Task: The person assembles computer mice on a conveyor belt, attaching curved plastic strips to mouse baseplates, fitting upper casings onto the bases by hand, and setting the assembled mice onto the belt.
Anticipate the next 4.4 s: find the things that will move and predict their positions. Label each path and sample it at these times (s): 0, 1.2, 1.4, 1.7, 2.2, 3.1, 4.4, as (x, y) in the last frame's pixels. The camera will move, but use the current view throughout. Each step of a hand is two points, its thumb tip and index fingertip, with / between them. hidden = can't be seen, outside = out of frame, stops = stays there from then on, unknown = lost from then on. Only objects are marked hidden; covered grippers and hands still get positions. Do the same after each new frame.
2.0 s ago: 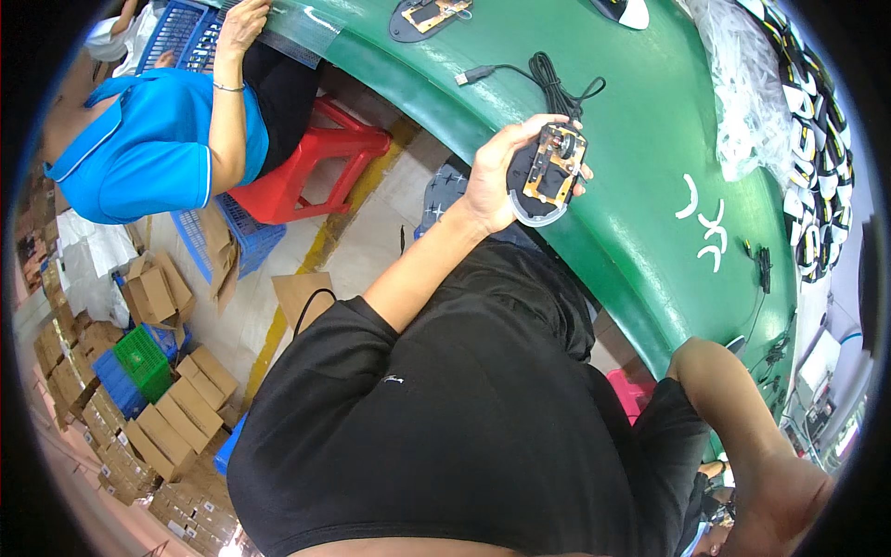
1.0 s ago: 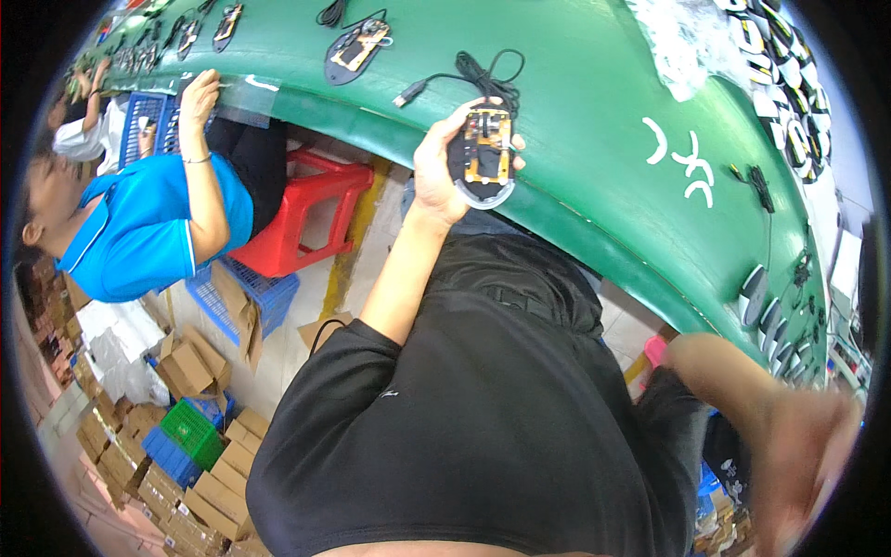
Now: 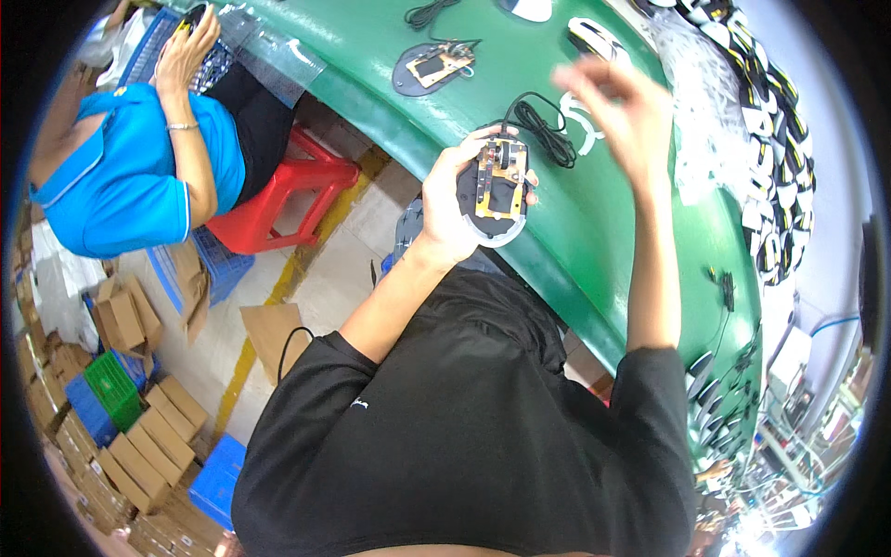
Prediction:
black mouse baseplate with circuit board and cable: (496, 188) (494, 156) (491, 160) (512, 159) (547, 175) (539, 211) (681, 329)
white and black mouse upper casing: (596, 40) (602, 51) (618, 52) (589, 146) (565, 162) (547, 194) hidden
black mouse baseplate with circuit board and cable: (432, 68) (432, 68) (432, 68) (432, 68) (432, 68) (432, 68) (496, 83)
left hand: (467, 139)/(514, 133) (520, 151)/(494, 96) (509, 149)/(495, 100) (537, 154)/(523, 110) (549, 168)/(543, 115) (529, 180)/(554, 158) (503, 100)/(470, 61)
right hand: (558, 81)/(575, 79) (599, 64)/(619, 29) (608, 57)/(621, 35) (576, 149)/(599, 111) (562, 183)/(578, 140) (544, 245)/(584, 195) (677, 316)/(699, 316)

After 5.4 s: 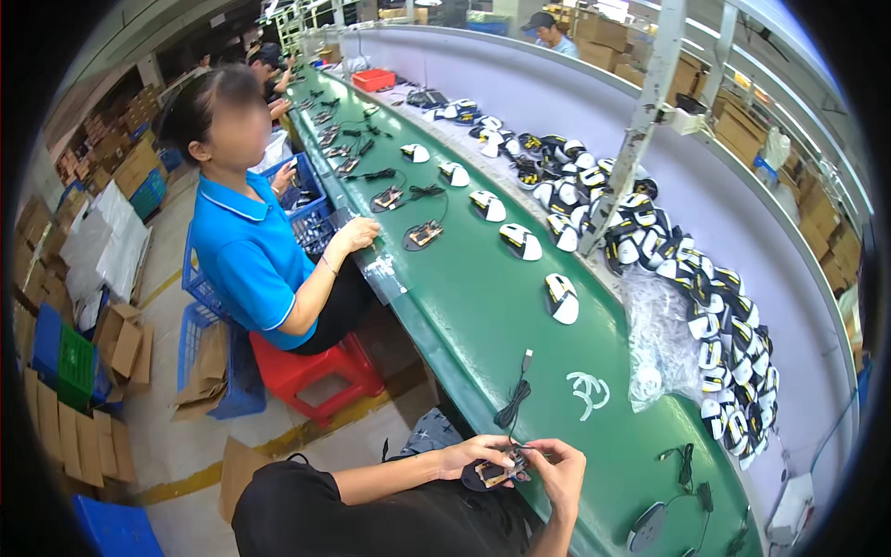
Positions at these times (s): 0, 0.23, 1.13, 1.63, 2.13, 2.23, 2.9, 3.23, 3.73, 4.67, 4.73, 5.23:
black mouse baseplate with circuit board and cable: (494, 469) (513, 455) (601, 427) (622, 493) (539, 482) (521, 483) (562, 456) (563, 472) (565, 474) (571, 464) (571, 466) (560, 469)
left hand: (513, 459)/(527, 452) (516, 422)/(541, 436) (646, 393)/(656, 417) (655, 491)/(677, 477) (559, 480)/(572, 472) (544, 480)/(556, 472) (567, 469)/(581, 455) (574, 479)/(583, 474) (583, 476)/(595, 470) (571, 472)/(588, 459) (568, 475)/(587, 466) (555, 479)/(574, 472)
right hand: (533, 448)/(534, 441) (545, 428)/(547, 419) (680, 428)/(663, 432) (696, 486)/(697, 475) (576, 479)/(585, 474) (561, 482)/(568, 478) (596, 450)/(602, 444) (600, 466)/(604, 458) (622, 474)/(635, 458) (605, 474)/(615, 465) (602, 476)/(614, 467) (594, 477)/(608, 470)

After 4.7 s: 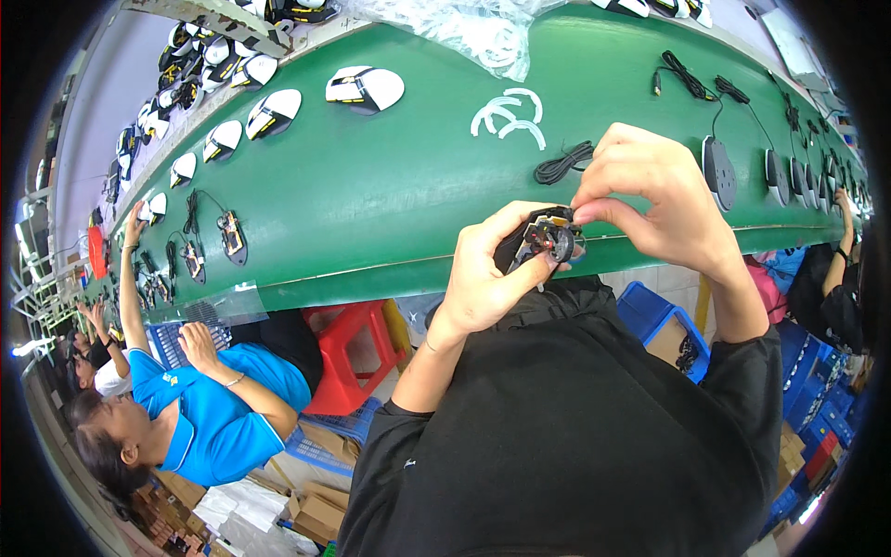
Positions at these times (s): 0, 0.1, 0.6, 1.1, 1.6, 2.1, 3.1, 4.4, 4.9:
black mouse baseplate with circuit board and cable: (543, 244) (544, 248) (539, 259) (507, 243) (469, 265) (461, 298) (407, 256) (420, 216) (409, 209)
left hand: (553, 250)/(555, 210) (554, 260)/(562, 221) (547, 273)/(558, 238) (491, 209)/(525, 197) (469, 282)/(473, 220) (460, 321)/(455, 255) (409, 272)/(394, 223) (425, 227)/(375, 188) (443, 241)/(359, 189)
right hand: (591, 218)/(591, 200) (590, 225)/(591, 206) (584, 229)/(590, 213) (533, 143)/(528, 137) (514, 118)/(527, 105) (405, 165)/(397, 139) (330, 157)/(340, 154) (464, 236)/(468, 217) (457, 225)/(456, 213)

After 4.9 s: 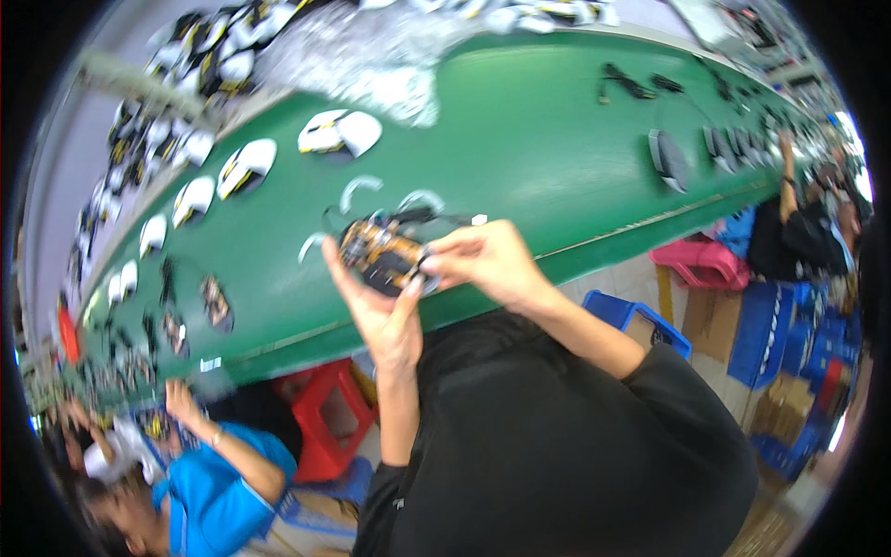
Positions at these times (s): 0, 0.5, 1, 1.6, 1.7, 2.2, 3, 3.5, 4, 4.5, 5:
black mouse baseplate with circuit board and cable: (384, 255) (388, 280) (374, 299) (364, 300) (362, 296) (355, 314) (338, 292) (340, 289) (368, 298) (389, 301) hidden
white and black mouse upper casing: (340, 134) (340, 134) (340, 134) (340, 134) (340, 134) (321, 132) (337, 269) (341, 259) (358, 285) (365, 301) (562, 137)
curved translucent plastic strip: (426, 283) (426, 309) (410, 333) (388, 332) (390, 328) (390, 334) hidden hidden hidden hidden hidden
left hand: (421, 279)/(332, 243) (413, 277)/(381, 251) (338, 286)/(349, 242) (352, 297)/(335, 264) (348, 295)/(331, 262) (305, 307)/(323, 271) (308, 272)/(321, 237) (289, 272)/(318, 224) (342, 282)/(355, 236) (360, 288)/(371, 251) (420, 284)/(437, 266)
right hand: (431, 262)/(427, 251) (432, 281)/(436, 281) (404, 266)/(390, 252) (390, 279)/(390, 282) (386, 271)/(390, 283) (332, 155)/(338, 122) (340, 300)/(324, 253) (343, 303)/(326, 256) (405, 309)/(398, 257) (406, 316)/(400, 265) (617, 147)/(601, 123)

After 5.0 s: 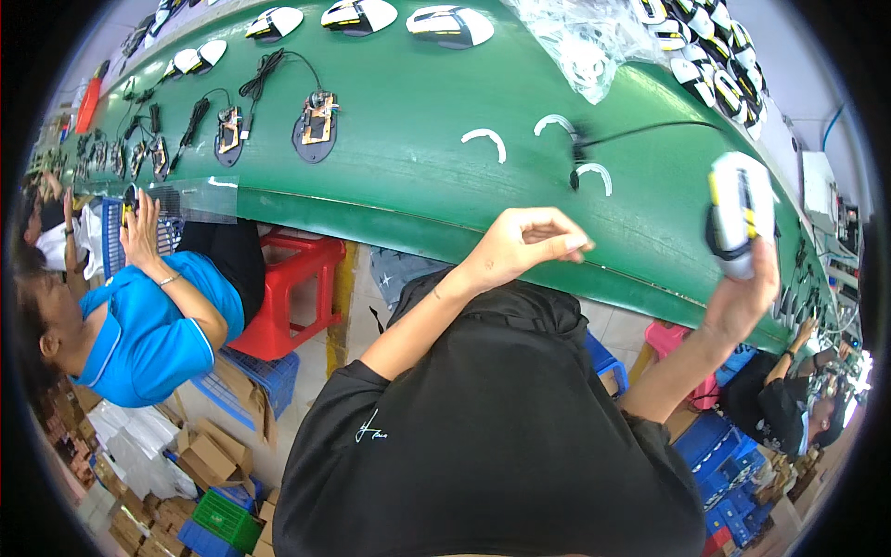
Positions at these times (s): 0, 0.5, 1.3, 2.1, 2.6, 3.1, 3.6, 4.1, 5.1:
white and black mouse upper casing: (739, 212) (705, 229) (694, 261) stops
black mouse baseplate with circuit board and cable: (316, 125) (316, 125) (383, 167) (408, 159) (418, 154) (428, 162) (413, 155) (426, 155) (430, 155)
curved translucent plastic strip: (597, 171) (597, 171) (568, 165) (465, 195) (467, 177) (468, 184) (442, 191) (449, 192) (445, 200)
left hand: (568, 231)/(579, 227) (359, 145)/(338, 136) (397, 161)/(385, 133) (424, 174)/(369, 133) (452, 183)/(390, 127) (458, 185)/(411, 130) (440, 189)/(397, 132) (446, 190)/(403, 147) (431, 187)/(429, 163)
right hand: (750, 240)/(745, 218) (690, 212)/(702, 207) (583, 174)/(583, 158) (480, 189)/(482, 174) (476, 170)/(477, 163) (481, 177)/(481, 171) (464, 180)/(461, 172) stops

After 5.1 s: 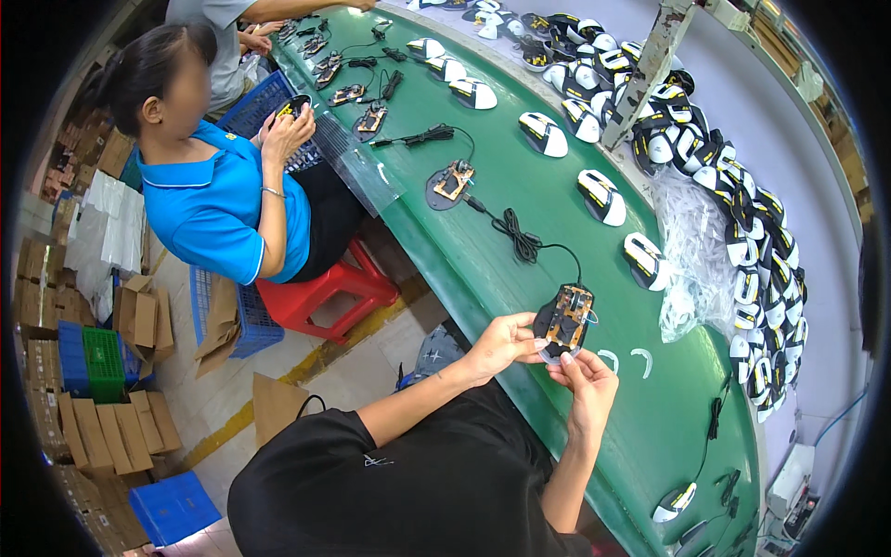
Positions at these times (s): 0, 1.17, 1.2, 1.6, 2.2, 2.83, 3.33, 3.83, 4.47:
black mouse baseplate with circuit board and cable: (565, 320) (526, 332) (525, 333) (531, 317) (522, 345) (514, 324) (522, 331) (523, 355) hidden
white and black mouse upper casing: (645, 260) (645, 260) (645, 260) (645, 260) (645, 260) (603, 299) (541, 318) (552, 347) (672, 462)
curved translucent plastic strip: (554, 359) (516, 370) (515, 371) (513, 375) (511, 380) (509, 361) hidden hidden hidden
left hand: (547, 340)/(554, 321) (520, 281)/(561, 300) (519, 282)/(559, 302) (558, 325)/(553, 290) (546, 349)/(535, 321) (502, 277)/(542, 295) (530, 298)/(550, 289) (513, 310)/(539, 303) (486, 217)/(456, 179)
right hand: (568, 351)/(567, 349) (557, 336)/(566, 332) (554, 339)/(562, 336) (534, 350)/(539, 341) (550, 313)/(545, 297) (595, 303)/(612, 274) (532, 339)/(572, 301) (521, 374)/(554, 341) (670, 446)/(692, 447)

